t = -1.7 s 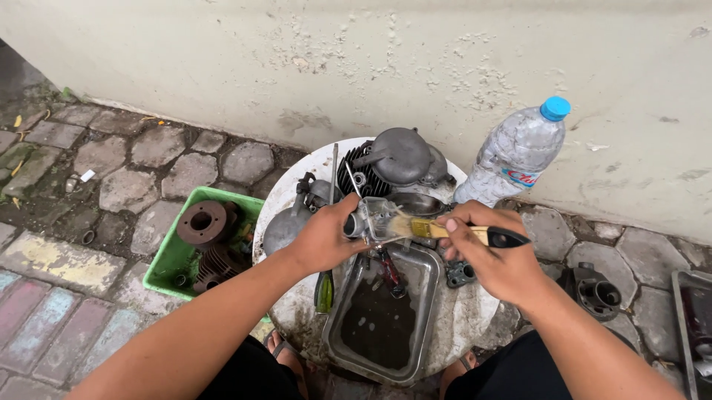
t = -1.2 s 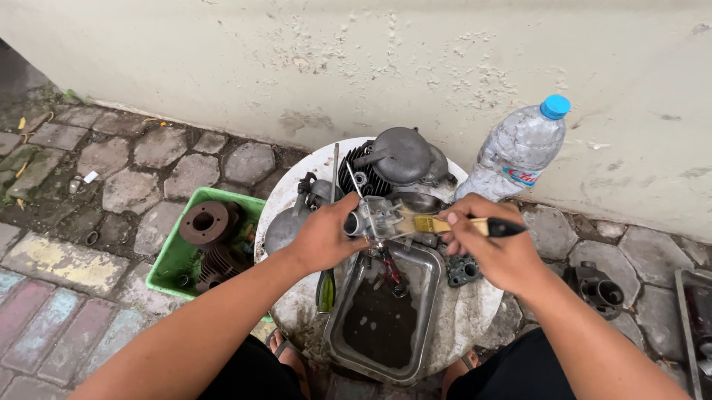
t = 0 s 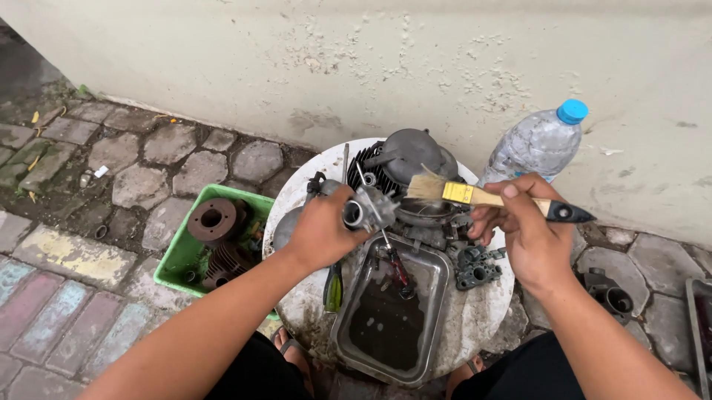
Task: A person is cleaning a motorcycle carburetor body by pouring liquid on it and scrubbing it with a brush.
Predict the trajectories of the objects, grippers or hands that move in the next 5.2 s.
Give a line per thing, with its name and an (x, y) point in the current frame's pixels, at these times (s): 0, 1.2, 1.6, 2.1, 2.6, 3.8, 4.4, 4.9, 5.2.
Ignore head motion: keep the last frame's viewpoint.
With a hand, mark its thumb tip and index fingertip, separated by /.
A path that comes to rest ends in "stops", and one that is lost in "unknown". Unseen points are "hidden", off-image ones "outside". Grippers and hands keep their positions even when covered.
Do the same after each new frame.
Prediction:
silver metal carburetor body: (368, 210) (367, 234) (376, 249) (380, 252) (384, 232) (382, 233) (376, 223) (376, 217) (376, 210)
wooden paintbrush with yellow band and black tip: (495, 199) (412, 304) (466, 227) (452, 239) (463, 223) (460, 249) (426, 263) (461, 238) (477, 218)
left hand: (370, 234)/(354, 205) (363, 253)/(351, 222) (374, 274)/(361, 245) (371, 267)/(363, 238) (389, 254)/(380, 234) (379, 247)/(367, 225) (392, 246)/(368, 221) (392, 241)/(371, 213) (381, 226)/(372, 218)
right hand: (508, 189)/(488, 188) (403, 321)/(397, 309) (467, 217)/(455, 225) (440, 234)/(435, 245) (458, 216)/(450, 225) (450, 242)/(439, 252) (416, 265)/(407, 265) (452, 237)/(440, 237) (476, 210)/(458, 212)

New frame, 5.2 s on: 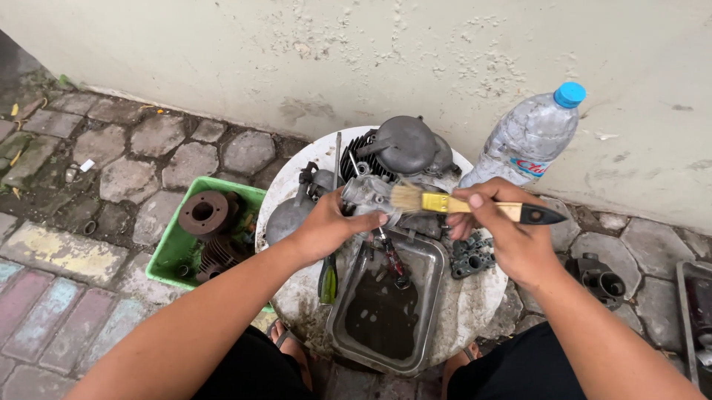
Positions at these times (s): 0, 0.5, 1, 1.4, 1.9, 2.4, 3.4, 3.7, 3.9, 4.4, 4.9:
silver metal carburetor body: (369, 200) (358, 196) (359, 193) (363, 205) (371, 216) (374, 223) (365, 229) (370, 225) (366, 213) stops
wooden paintbrush with yellow band and black tip: (473, 207) (461, 215) (452, 218) (495, 197) (465, 232) (467, 230) (453, 228) (456, 227) (456, 230) (458, 228) (470, 217)
left hand: (374, 217)/(366, 209) (364, 222)/(373, 212) (366, 216)/(372, 216) (372, 229)/(372, 206) (381, 233)/(364, 196) (368, 224)/(373, 193) (358, 233)/(368, 208) (359, 233)/(368, 203) (375, 233)/(357, 208) (371, 230)/(348, 208) (379, 225)/(354, 208)
right hand: (472, 199)/(453, 201) (459, 208)/(438, 206) (447, 218)/(432, 212) (502, 187)/(482, 187) (461, 226)/(448, 228) (461, 225)/(447, 230) (450, 223)/(437, 233) (449, 225)/(440, 232) (454, 229)/(436, 230) (452, 221)/(438, 229) (462, 210)/(449, 216)

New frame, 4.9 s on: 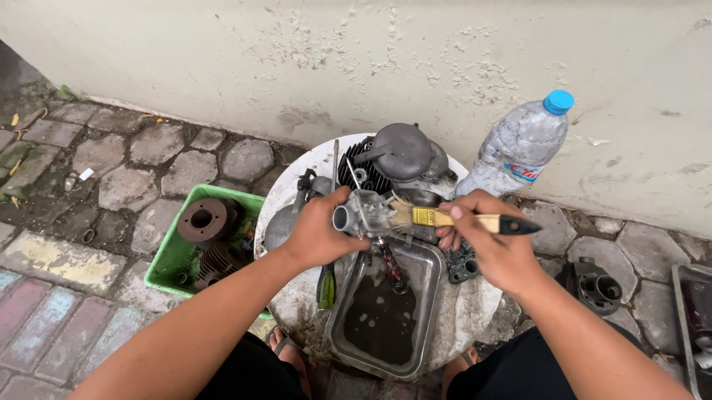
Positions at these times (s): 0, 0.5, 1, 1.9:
silver metal carburetor body: (364, 214) (343, 198) (348, 201) (343, 206)
wooden paintbrush with yellow band and black tip: (462, 220) (458, 218) (447, 223) (422, 271)
left hand: (374, 230)/(349, 213) (359, 215)/(362, 200) (362, 223)/(365, 217) (359, 236)/(317, 198)
right hand: (454, 213)/(442, 219) (457, 207)/(437, 209) (440, 218)/(424, 221) (432, 300)/(419, 289)

